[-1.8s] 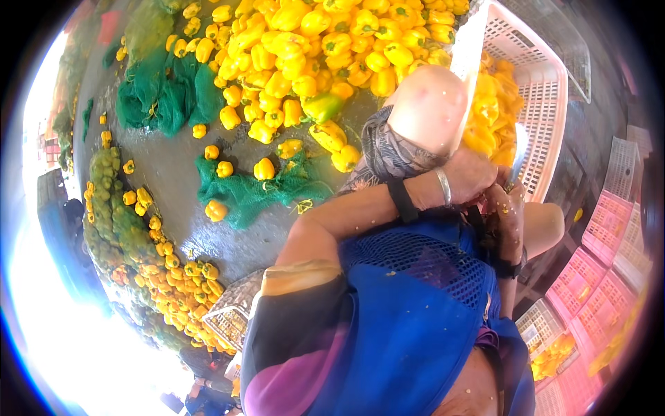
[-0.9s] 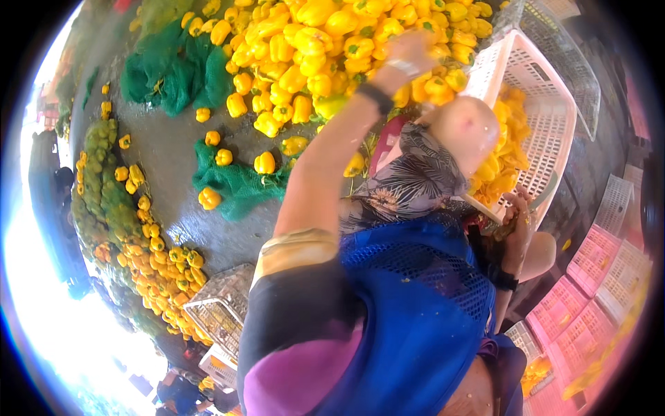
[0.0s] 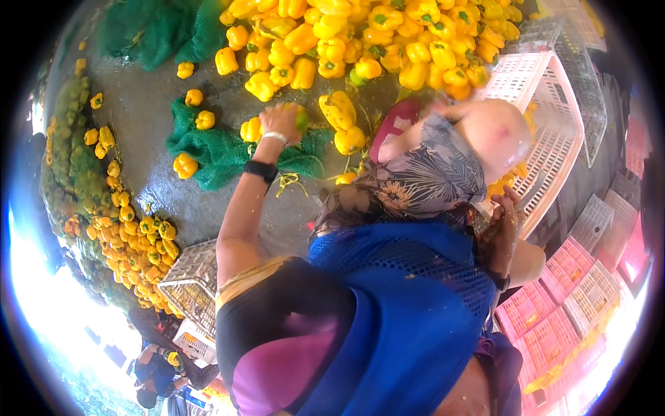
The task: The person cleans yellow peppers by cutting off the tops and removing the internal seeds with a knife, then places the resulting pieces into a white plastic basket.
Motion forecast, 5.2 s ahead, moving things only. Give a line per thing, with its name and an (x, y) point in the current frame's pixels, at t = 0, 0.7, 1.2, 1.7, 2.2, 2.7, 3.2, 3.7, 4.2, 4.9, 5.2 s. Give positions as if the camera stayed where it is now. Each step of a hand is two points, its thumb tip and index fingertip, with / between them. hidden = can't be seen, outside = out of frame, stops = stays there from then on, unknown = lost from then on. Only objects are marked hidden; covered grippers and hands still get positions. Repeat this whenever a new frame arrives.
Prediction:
curved knife: hidden hidden (539, 182) (551, 172) (548, 195) (544, 211) (559, 230) (564, 233) (571, 234) (564, 241) (558, 234)
green-yellow bell pepper: (298, 119) (273, 146) stops
large yellow bell pepper: (338, 110) (341, 109) (415, 43) (574, 156) (560, 208) (562, 203) (531, 201) (539, 202) (533, 206) (531, 218) (541, 208)
left hand: (299, 136)/(295, 108) (342, 105)/(318, 101) (412, 64)/(380, 23) (554, 178)/(572, 117) (531, 212)/(565, 181) (548, 210)/(564, 165) (523, 193)/(522, 160) (525, 194)/(511, 173) (521, 196)/(508, 180) (528, 190)/(528, 183) (537, 179)/(534, 170)
right hand: (507, 197)/(506, 187) (502, 208)/(502, 197) (514, 195)/(520, 168) (532, 196)/(565, 172) (526, 197)/(565, 193) (547, 213)/(533, 198) (536, 225)/(543, 212) (539, 228)/(559, 221) (546, 230)/(548, 217) (549, 232)/(547, 219) (549, 227)/(541, 220)

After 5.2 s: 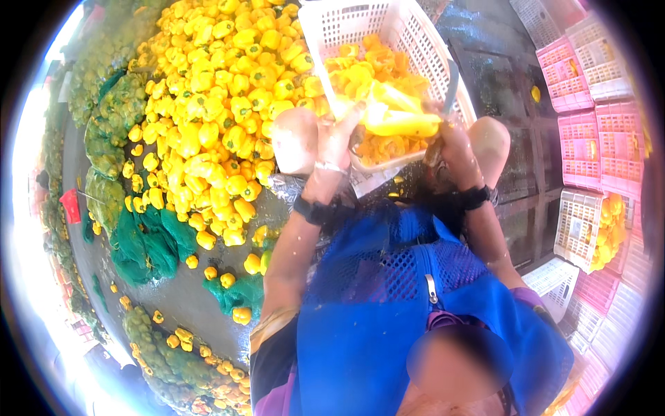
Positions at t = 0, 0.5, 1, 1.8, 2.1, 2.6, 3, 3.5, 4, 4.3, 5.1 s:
curved knife: (450, 94) (451, 98) (432, 99) (400, 100) (364, 80) (380, 89) (378, 103) (395, 91) (410, 80) (434, 123) (421, 91)
yellow bell pepper: hidden hidden hidden (283, 103) (284, 69) (339, 80) (354, 90) (374, 104) (375, 109) (401, 97) (388, 120)
left hand: (360, 107)/(358, 102) outside (276, 120)/(263, 116) (281, 99)/(272, 98) (259, 60)/(282, 60) (338, 91)/(341, 79) (357, 93)/(357, 99) (385, 117)/(365, 96) (351, 109)/(375, 108) (367, 113)/(378, 115) (392, 114)/(393, 110)
right hand: (431, 104)/(424, 110) (429, 102)/(423, 107) (412, 116)/(408, 111) (388, 118)/(384, 115) (357, 103)/(353, 85) (377, 115)/(376, 82) (383, 125)/(387, 92) (378, 122)/(377, 110) (401, 114)/(389, 118) (438, 100)/(412, 97) (395, 121)/(400, 92)

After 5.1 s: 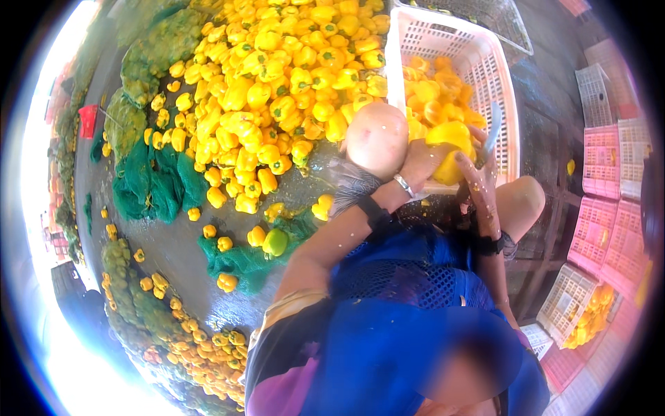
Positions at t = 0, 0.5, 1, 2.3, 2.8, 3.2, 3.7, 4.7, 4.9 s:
curved knife: (490, 135) (500, 134) (501, 116) (446, 139) (435, 120) (416, 97) (435, 116) (488, 120) (489, 130)
yellow bell pepper: (449, 149) (465, 158) (478, 144) hidden hidden hidden hidden hidden hidden
yellow bell pepper: hidden hidden hidden (299, 83) (320, 68) (378, 68) (429, 107) (444, 127) (447, 135)
left hand: (454, 144)/(453, 140) (459, 163)/(453, 159) (444, 128)/(429, 130) (311, 90)/(288, 77) (327, 77)/(305, 59) (386, 83)/(368, 50) (431, 123)/(426, 90) (439, 139)/(419, 132) (446, 146)/(429, 133)
right hand: (460, 153)/(470, 127) (478, 152)/(470, 141) (480, 155)/(481, 136) (426, 152)/(425, 148) (423, 142)/(423, 133) (410, 126)/(415, 96) (424, 145)/(431, 124) (456, 148)/(469, 124) (456, 157)/(475, 130)

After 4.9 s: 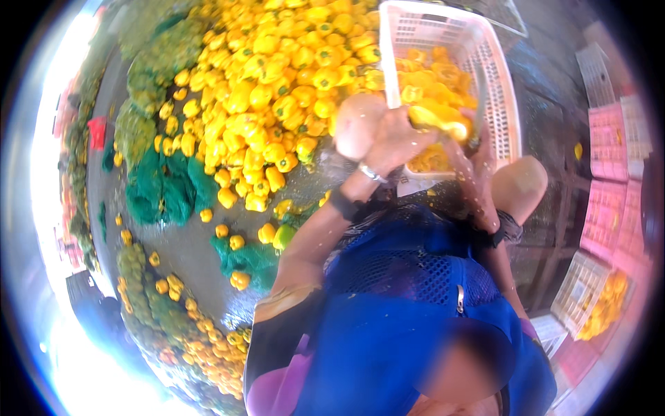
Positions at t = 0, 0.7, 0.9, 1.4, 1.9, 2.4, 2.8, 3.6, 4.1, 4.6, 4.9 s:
curved knife: (479, 109) (492, 103) (490, 103) (489, 110) (468, 116) (457, 117) (442, 111) (430, 99) (431, 115) (462, 122) (484, 110)
yellow bell pepper: (439, 119) (445, 133) (447, 139) hidden hidden hidden hidden hidden hidden hidden hidden
yellow bell pepper: hidden hidden hidden hidden (325, 82) (327, 78) (342, 62) (396, 71) (414, 96) (421, 90) (446, 121)
left hand: (439, 130)/(422, 119) (436, 141)/(441, 131) (436, 150)/(442, 139) outside (333, 98)/(315, 79) (338, 85)/(315, 73) (342, 60)/(331, 58) (407, 91)/(386, 57) (425, 121)/(399, 78) (422, 107)/(402, 68) (441, 136)/(424, 111)
right hand: (448, 139)/(465, 112) (459, 146)/(466, 122) (467, 141)/(462, 126) (476, 118)/(469, 120) (451, 129)/(450, 125) (441, 132)/(441, 128) (431, 130)/(433, 122) (424, 127)/(436, 95) (427, 143)/(441, 114) (449, 146)/(439, 140) (465, 136)/(461, 122)

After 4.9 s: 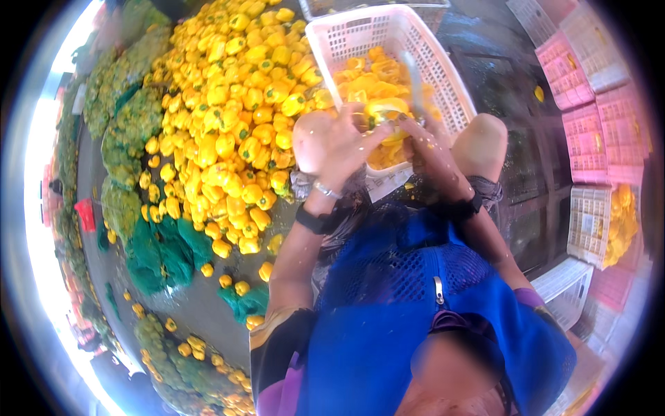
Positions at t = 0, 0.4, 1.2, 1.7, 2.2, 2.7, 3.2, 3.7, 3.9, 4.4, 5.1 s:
curved knife: (415, 88) (415, 95) (441, 82) (417, 83) (424, 81) (416, 89) (403, 96) (352, 92) (359, 98) (386, 124) (410, 89)
yellow bell pepper: (384, 112) (393, 121) (414, 122) (405, 126) hidden hidden hidden hidden hidden hidden hidden
yellow bell pepper: hidden hidden hidden hidden hidden hidden (313, 124) (306, 81) (321, 85) (360, 101) (381, 114)
left hand: (385, 128)/(365, 111) (398, 128)/(384, 114) (412, 137)/(395, 141) (384, 122)/(393, 121) outside (315, 117)/(302, 113) (322, 123)/(309, 123) (315, 93)/(295, 79) (331, 95)/(312, 79) (368, 108)/(356, 93) (378, 120)/(365, 104)
right hand: (403, 118)/(400, 109) (402, 133)/(406, 109) (426, 129)/(422, 109) (420, 116)/(413, 117) (417, 93)/(411, 101) (400, 109)/(400, 106) (389, 117)/(392, 112) (355, 120)/(353, 101) (362, 127)/(358, 106) (377, 141)/(376, 127) (397, 122)/(395, 102)

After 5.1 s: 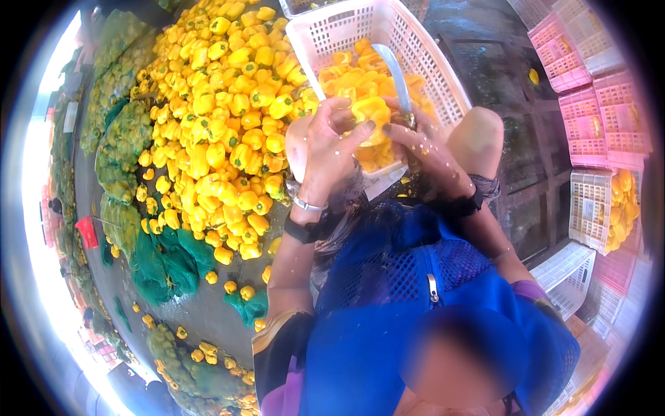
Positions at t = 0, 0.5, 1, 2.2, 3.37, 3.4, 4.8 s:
curved knife: (400, 88) (390, 91) (383, 103) (418, 73) (400, 91) (397, 93) (396, 126)
yellow bell pepper: (370, 118) (374, 122) (372, 148) hidden hidden hidden hidden
yellow bell pepper: hidden hidden hidden hidden (304, 101) (299, 101) (355, 93)
left hand: (368, 124)/(353, 107) (370, 128)/(363, 123) (378, 152)/(379, 144) (295, 4)/(281, 15) (315, 101)/(301, 97) (310, 101)/(297, 97) (365, 104)/(348, 87)
right hand: (387, 127)/(384, 102) (375, 141)/(381, 108) (382, 161)/(374, 128) (408, 91)/(405, 97) (390, 116)/(391, 111) (387, 116)/(388, 111) (387, 143)/(381, 136)

